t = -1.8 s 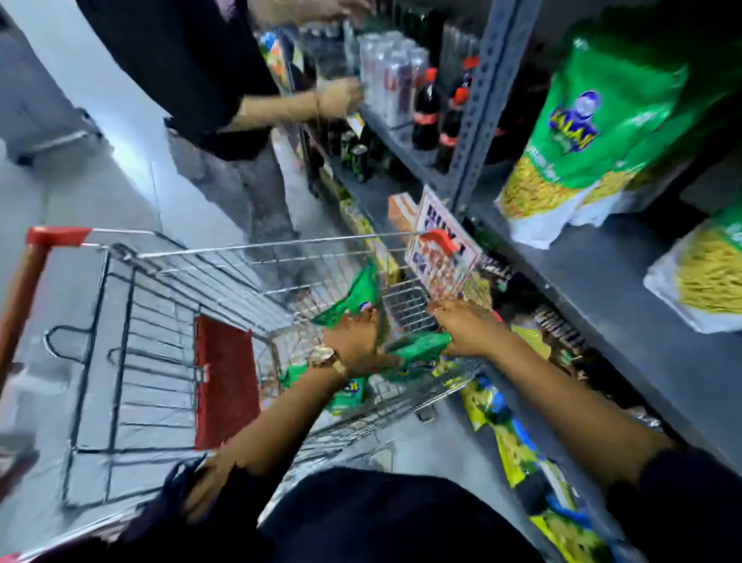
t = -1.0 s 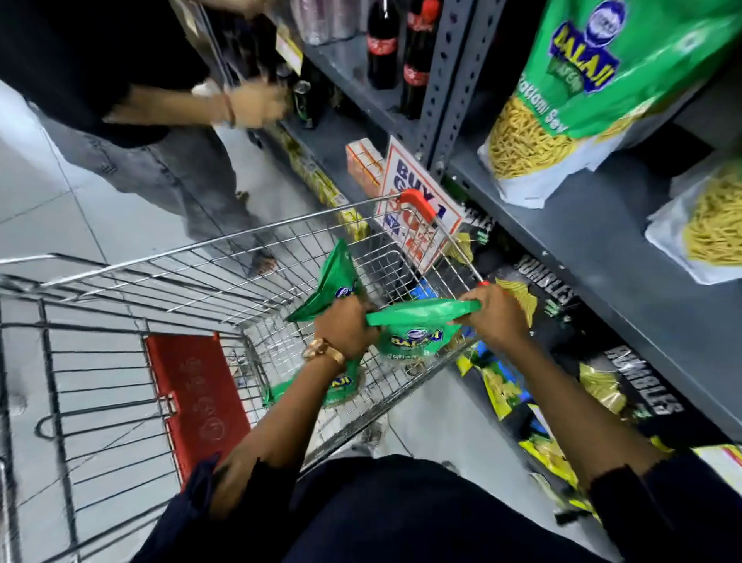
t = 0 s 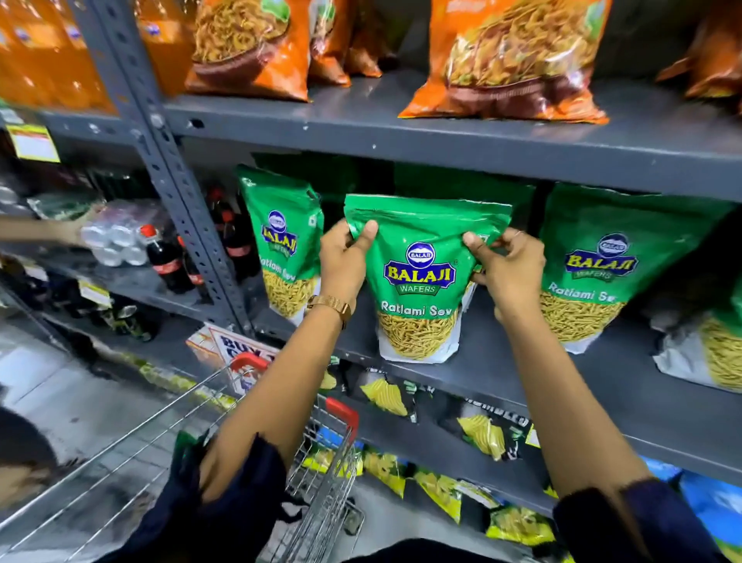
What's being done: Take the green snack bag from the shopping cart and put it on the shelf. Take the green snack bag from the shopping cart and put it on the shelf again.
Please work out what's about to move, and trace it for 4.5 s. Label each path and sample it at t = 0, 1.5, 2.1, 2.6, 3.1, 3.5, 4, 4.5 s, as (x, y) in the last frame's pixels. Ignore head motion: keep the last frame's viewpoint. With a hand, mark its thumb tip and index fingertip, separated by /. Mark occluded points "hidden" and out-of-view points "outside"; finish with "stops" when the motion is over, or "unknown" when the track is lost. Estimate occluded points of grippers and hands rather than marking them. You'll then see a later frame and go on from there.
green Balaji snack bag: hidden outside outside (275, 411) (538, 354) (620, 327) (613, 310) (641, 295)
left hand: (374, 225)/(374, 237) outside outside (206, 404)/(201, 400) (504, 289)/(473, 301) (579, 273)/(589, 264) (567, 270)/(563, 261) (409, 350)/(399, 342)
right hand: (465, 233)/(486, 246) outside/(232, 549) (233, 523)/(232, 515) (314, 373)/(330, 388) (627, 326)/(613, 332) (702, 310)/(710, 321) (703, 298)/(701, 292) (446, 357)/(444, 332)

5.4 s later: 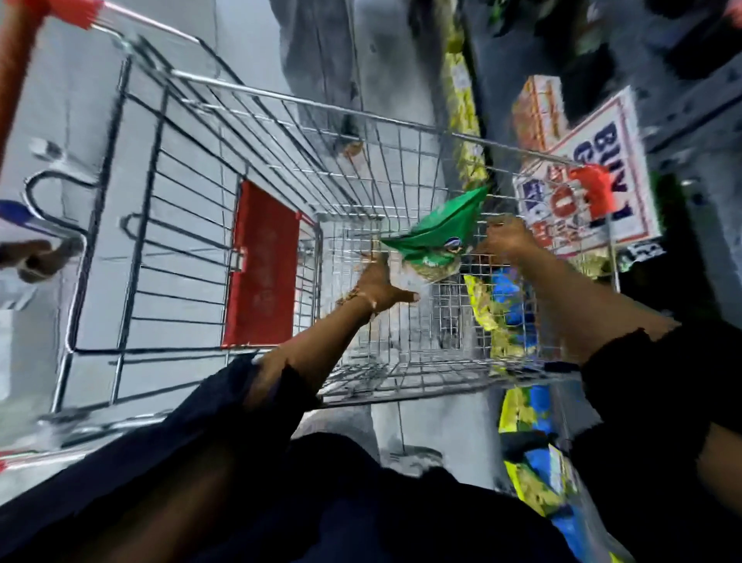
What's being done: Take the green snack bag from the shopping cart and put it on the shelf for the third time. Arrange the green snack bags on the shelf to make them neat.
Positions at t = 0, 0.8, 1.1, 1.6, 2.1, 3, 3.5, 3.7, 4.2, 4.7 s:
green Balaji snack bag: (438, 239) (434, 251) (479, 247) outside outside outside outside stops
left hand: (420, 298)/(386, 257) (404, 260)/(400, 253) (435, 236)/(436, 238) outside outside outside unknown
right hand: (474, 243)/(481, 233) (453, 262)/(473, 252) (500, 258)/(509, 268) outside outside outside unknown

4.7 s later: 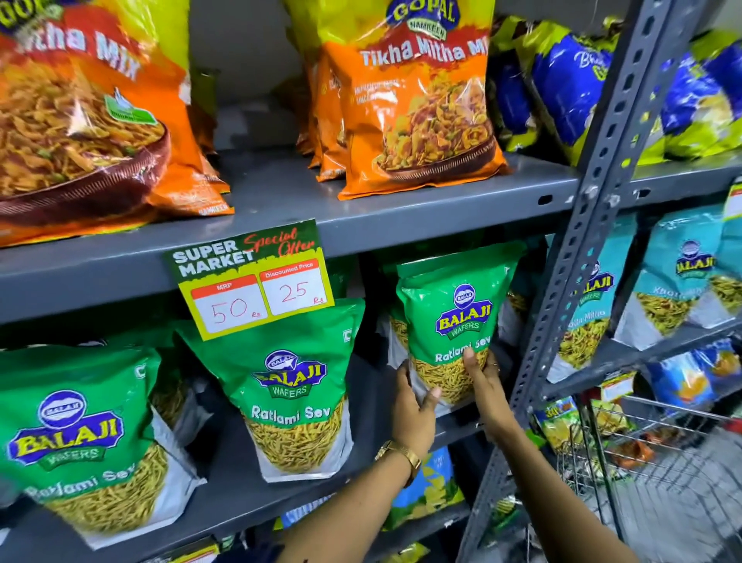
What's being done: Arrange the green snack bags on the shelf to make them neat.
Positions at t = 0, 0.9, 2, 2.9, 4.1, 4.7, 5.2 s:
green Balaji snack bag: (72, 439) (72, 439) (72, 439) (111, 425) outside outside (91, 437)
green Balaji snack bag: (290, 385) (292, 376) (311, 381) stops
green Balaji snack bag: (459, 322) (461, 349) stops
left hand: (438, 389)/(409, 359) (253, 407)/(221, 396) (209, 480)/(200, 439) (24, 460)/(103, 432) outside outside (149, 528)/(106, 456)
right hand: (463, 350)/(469, 337) (305, 405)/(341, 378) (251, 494)/(288, 407) (112, 427)/(156, 405) outside/(112, 489) outside (133, 387)/(195, 364)

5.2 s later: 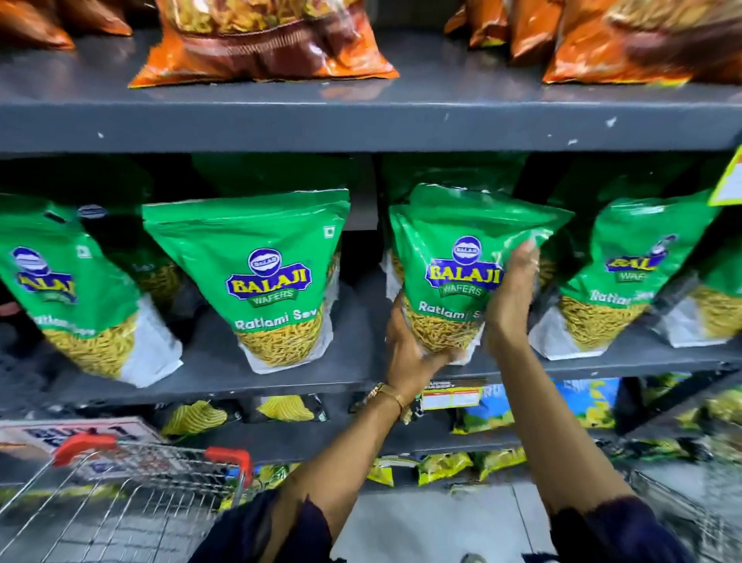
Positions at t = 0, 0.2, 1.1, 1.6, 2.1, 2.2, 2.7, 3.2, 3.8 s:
green Balaji snack bag: (267, 281) (267, 281) (267, 281) (267, 281) (281, 278) stops
green Balaji snack bag: (64, 293) (64, 293) (64, 293) (64, 293) (64, 293) (64, 293) (64, 293) (78, 284) (83, 279)
left hand: (466, 358)/(411, 299) (469, 353)/(414, 299) (447, 323)/(402, 293) (227, 320)/(201, 317) (226, 290)/(261, 279) (230, 293)/(265, 280) (206, 325)/(210, 307) (32, 323)/(43, 318) (45, 332)/(63, 325)
right hand: (526, 242)/(528, 240) (518, 228)/(528, 222) (505, 299)/(488, 286) (329, 321)/(349, 287) (322, 286)/(315, 278) (325, 283)/(310, 280) (354, 316)/(342, 312) (106, 340)/(172, 312) (104, 325)/(165, 298)

